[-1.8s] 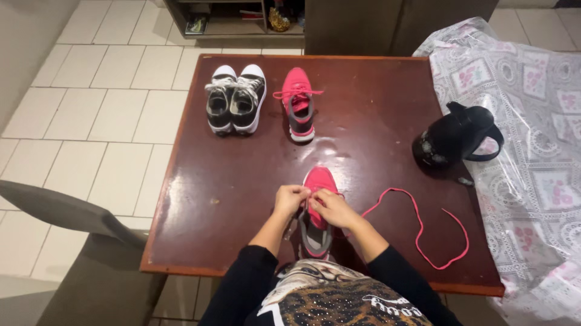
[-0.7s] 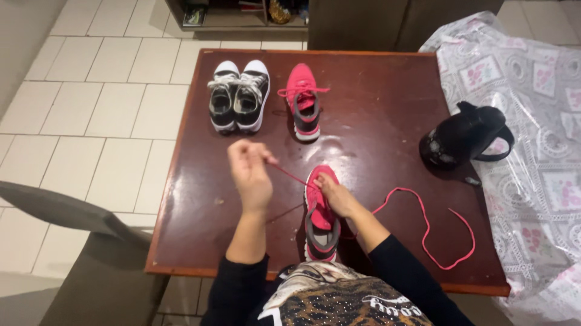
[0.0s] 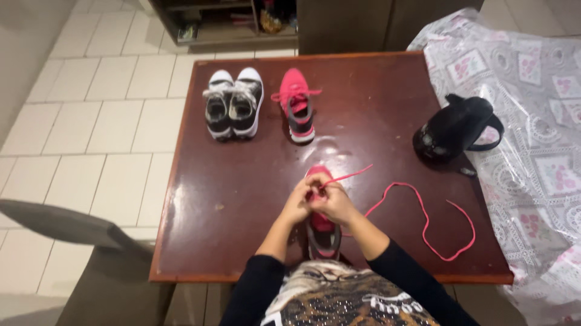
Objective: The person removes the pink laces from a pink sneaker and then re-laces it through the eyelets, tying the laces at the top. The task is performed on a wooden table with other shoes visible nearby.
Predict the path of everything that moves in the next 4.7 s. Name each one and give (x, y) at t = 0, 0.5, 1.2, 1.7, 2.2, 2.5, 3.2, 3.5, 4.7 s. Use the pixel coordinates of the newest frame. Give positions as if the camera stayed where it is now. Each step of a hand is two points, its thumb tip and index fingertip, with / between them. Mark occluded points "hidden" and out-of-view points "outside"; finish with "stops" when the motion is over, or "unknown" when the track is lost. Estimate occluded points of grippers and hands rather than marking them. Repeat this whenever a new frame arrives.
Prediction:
pink sneaker with grey heel: (322, 217) (324, 224) (318, 217) (311, 223) (314, 221) stops
pink shoelace: (409, 186) (399, 189) (356, 191) (336, 208) (368, 201) (369, 206) (364, 211) (341, 215) (327, 193)
left hand: (321, 201)/(320, 187) (329, 204)/(326, 190) (319, 199)/(316, 189) (261, 180)/(266, 181) (309, 203)/(304, 199) (306, 198)/(306, 195) (280, 191)/(279, 198) (273, 200)/(270, 209) (276, 83)/(287, 96)
right hand: (305, 201)/(310, 189) (354, 186)/(344, 197) (459, 164)/(407, 181) (376, 177)/(366, 182) (321, 188)/(313, 185) (309, 179)/(298, 182) (303, 189)/(301, 182) (349, 207)/(363, 194) (355, 87)/(346, 96)

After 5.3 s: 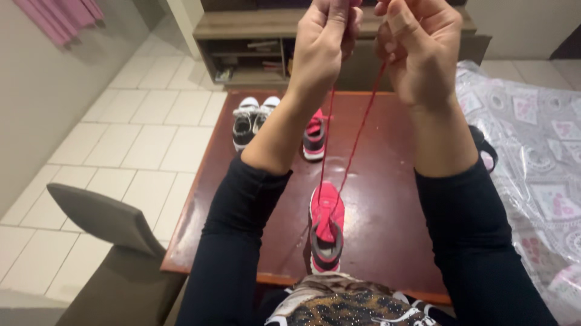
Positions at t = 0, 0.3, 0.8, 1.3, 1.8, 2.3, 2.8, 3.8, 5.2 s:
pink sneaker with grey heel: (326, 227) (326, 227) (326, 227) (326, 227) (326, 227) (313, 228) (316, 218) (324, 226) (324, 226)
pink shoelace: (341, 188) (346, 188) (345, 181) (350, 216) (285, 172) (287, 182) (290, 183) (322, 225) (342, 175)
left hand: outside/(355, 11) outside outside/(399, 3) (297, 149)/(300, 147) (302, 212)/(301, 209) (306, 219)/(303, 219) (298, 214)/(299, 219) (263, 196)/(265, 196) (383, 2)/(402, 13)
right hand: (397, 3)/(391, 7) outside outside (360, 152)/(352, 139) (341, 197)/(342, 199) (311, 194)/(307, 184) (296, 201)/(295, 186) (352, 231)/(358, 230) (530, 12)/outside

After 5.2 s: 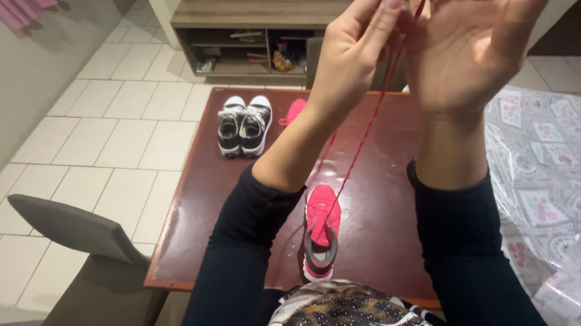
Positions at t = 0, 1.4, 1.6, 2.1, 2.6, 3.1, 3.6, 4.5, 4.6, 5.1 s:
pink sneaker with grey heel: (320, 232) (318, 226) (319, 222) (315, 229) (321, 228) (317, 216) (317, 216) (317, 216) (317, 216) (317, 228)
pink shoelace: (343, 186) (285, 217) (329, 215) (331, 215) (343, 213) (325, 194) (308, 199) (308, 204) (306, 207) (287, 223)
left hand: outside/(415, 10) (324, 235)/(329, 223) (327, 224)/(332, 218) (326, 225)/(331, 218) (312, 210)/(300, 201) (228, 208)/(224, 214) (349, 207)/(354, 202) (318, 250)/(323, 245) (319, 242)/(322, 237) (311, 228)/(310, 219)
right hand: (558, 12)/outside (331, 210)/(329, 227) (343, 200)/(335, 221) (357, 199)/(350, 223) (384, 217)/(378, 223) (498, 222)/(468, 220) (401, 179)/(360, 166) (320, 257)/(318, 253) (321, 252)/(321, 252) (323, 220)/(316, 219)

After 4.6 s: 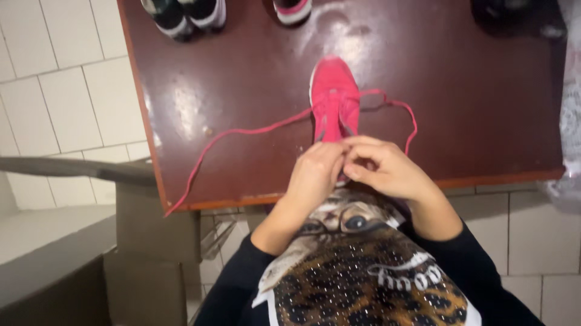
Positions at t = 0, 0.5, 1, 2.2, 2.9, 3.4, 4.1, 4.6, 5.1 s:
pink sneaker with grey heel: (334, 118) (340, 120) (338, 123) (333, 125) (335, 125) (335, 118) (343, 112) (348, 106) (350, 117)
pink shoelace: (318, 105) (297, 123) (342, 108) (307, 112) (310, 101) (325, 93) (327, 73) (334, 79) (328, 87)
left hand: (343, 156)/(346, 148) (333, 119)/(329, 105) (318, 117)/(322, 109) (232, 85)/(245, 85) (147, 180)/(140, 186) (321, 95)/(318, 96) (294, 112)/(290, 115) (330, 70)/(334, 77) (300, 35)/(321, 46)
right hand: (348, 168)/(348, 165) (347, 110)/(337, 107) (338, 126)/(330, 124) (335, 140)/(333, 123) (363, 109)/(342, 100) (340, 117)/(339, 95) (347, 106)/(353, 93) (341, 129)/(352, 106) (348, 108)/(359, 101)

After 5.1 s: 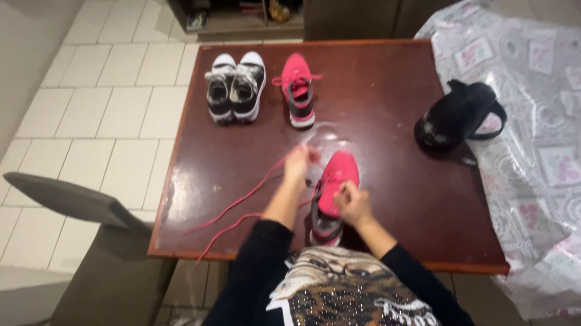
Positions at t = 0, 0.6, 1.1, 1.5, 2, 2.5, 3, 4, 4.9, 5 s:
pink shoelace: (318, 179) (319, 163) (323, 170) (325, 182) (316, 184) (316, 182) (311, 182) (307, 185) (327, 180) (328, 179)
left hand: (305, 142)/(317, 152) (108, 85)/(128, 88) (260, 136)/(260, 124) (317, 186)/(324, 184) (296, 171)/(299, 167) (260, 155)/(262, 151) (336, 193)/(336, 192) (331, 196)/(333, 194) (319, 203)/(309, 193) (313, 202)/(303, 194)
right hand: (332, 191)/(340, 190) (333, 181)/(338, 185) (391, 183)/(366, 182) (344, 188)/(334, 186) (369, 184)/(342, 191) (376, 185)/(346, 191) (379, 185)/(344, 187) (385, 186)/(352, 188) (399, 189)/(357, 184) (419, 196)/(375, 183)

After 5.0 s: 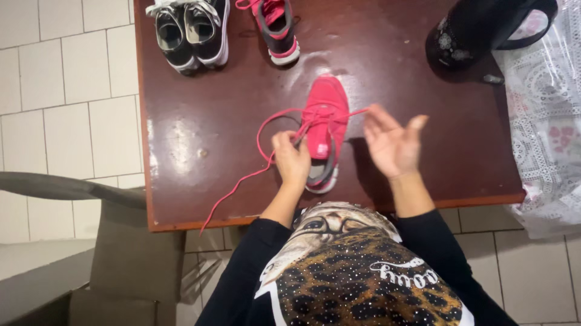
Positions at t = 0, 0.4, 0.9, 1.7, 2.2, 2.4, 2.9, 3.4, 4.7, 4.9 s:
pink sneaker with grey heel: (322, 133) (311, 128) (321, 132) (322, 134) (319, 136) (319, 136) (322, 137) (320, 135) (354, 128) (353, 133)
pink shoelace: (316, 114) (318, 111) (319, 113) (322, 109) (322, 107) (323, 117) (320, 115) (318, 111) (365, 120) (361, 122)
left hand: (305, 139)/(292, 132) (297, 135)/(273, 120) (310, 138)/(301, 125) (302, 130)/(298, 117) (280, 111)/(271, 107) (304, 121)/(303, 100) (305, 120)/(300, 122) (305, 129)/(293, 118) (296, 107)/(297, 97) (293, 115)/(286, 102)
right hand: (428, 119)/(373, 109) outside (353, 116)/(347, 115) (373, 80)/(373, 95) (388, 91)/(395, 91) (358, 105)/(359, 99) (334, 102)/(346, 107) (335, 109)/(346, 92) (514, 143)/outside (471, 133)/outside

